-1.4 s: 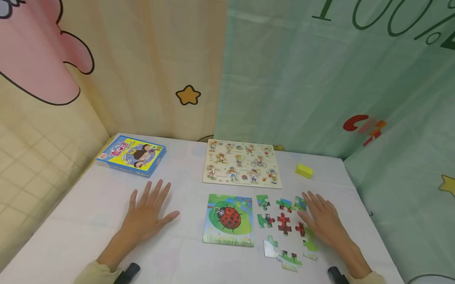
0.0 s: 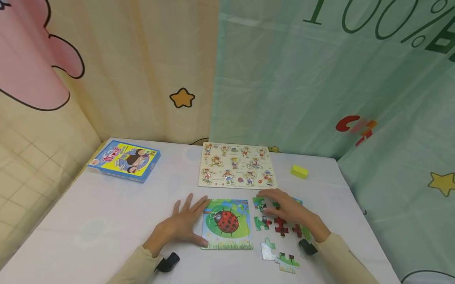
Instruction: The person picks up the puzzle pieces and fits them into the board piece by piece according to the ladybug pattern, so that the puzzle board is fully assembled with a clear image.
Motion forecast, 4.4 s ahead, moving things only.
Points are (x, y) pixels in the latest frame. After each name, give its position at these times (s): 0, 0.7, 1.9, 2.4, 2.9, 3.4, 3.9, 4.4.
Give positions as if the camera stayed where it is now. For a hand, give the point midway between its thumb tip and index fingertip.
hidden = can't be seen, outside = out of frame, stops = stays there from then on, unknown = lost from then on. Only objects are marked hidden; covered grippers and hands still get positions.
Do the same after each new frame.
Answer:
green corner puzzle piece: (259, 204) (258, 203) (228, 205) (215, 206) (212, 205) stops
right hand: (259, 206) (258, 208) (228, 210) (217, 214) (213, 214) (212, 214) (211, 212) (231, 204)

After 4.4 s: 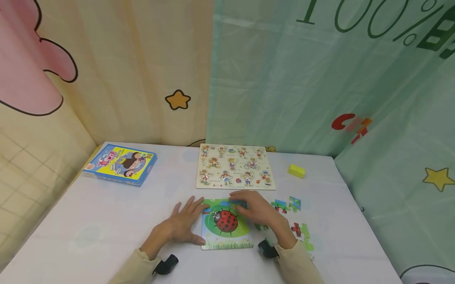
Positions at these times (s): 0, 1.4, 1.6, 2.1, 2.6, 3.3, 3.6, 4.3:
blue-green edge puzzle piece with red tab: (280, 205) (280, 204) (280, 204) (280, 204) (277, 201) (259, 204) (250, 206) (229, 207)
right hand: (230, 205) (276, 206) (275, 207) (275, 206) (272, 203) (251, 208) (244, 210) (225, 214)

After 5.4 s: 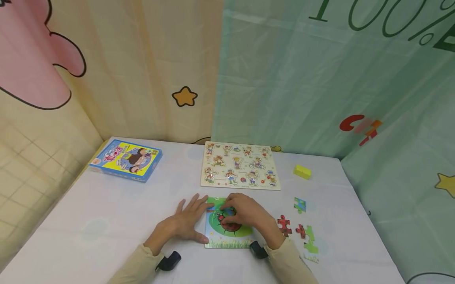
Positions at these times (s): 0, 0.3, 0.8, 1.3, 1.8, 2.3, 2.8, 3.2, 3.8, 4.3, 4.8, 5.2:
blue leafy corner puzzle piece: (300, 205) (300, 205) (300, 205) (300, 205) (300, 205) (300, 205) (300, 205) (300, 205) (300, 205) (302, 205) (299, 204) (283, 202)
right hand: (219, 218) (223, 214) (225, 213) (224, 213) (230, 206) (255, 201) (269, 198) (280, 196) (292, 201) (295, 209) (292, 207) (276, 206)

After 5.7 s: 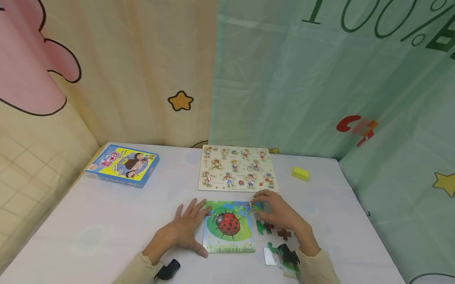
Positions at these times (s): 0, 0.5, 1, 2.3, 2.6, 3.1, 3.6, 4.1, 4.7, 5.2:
blue leafy corner puzzle piece: (257, 207) (247, 211) (241, 212) (240, 212) (241, 212) (241, 212) (243, 212) (243, 211) (244, 209) (242, 207)
right hand: (253, 211) (242, 218) (237, 217) (234, 218) (236, 217) (237, 216) (238, 216) (236, 214) (238, 214) (233, 211)

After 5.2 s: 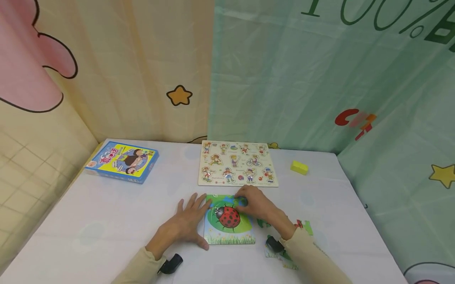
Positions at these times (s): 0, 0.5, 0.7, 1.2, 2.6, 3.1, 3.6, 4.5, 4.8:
right hand: (233, 205) (233, 207) (233, 207) (234, 208) (234, 205) (237, 210) (236, 210) (235, 210) (242, 207)

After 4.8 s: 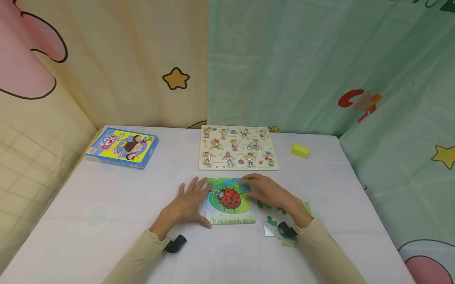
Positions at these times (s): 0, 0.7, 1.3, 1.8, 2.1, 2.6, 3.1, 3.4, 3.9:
green edge puzzle piece with ladybug face: (263, 205) (263, 205) (264, 201) (257, 198) (247, 195) (224, 197) (218, 197) stops
right hand: (242, 191) (265, 202) (264, 204) (259, 203) (248, 200) (227, 200) (217, 201) stops

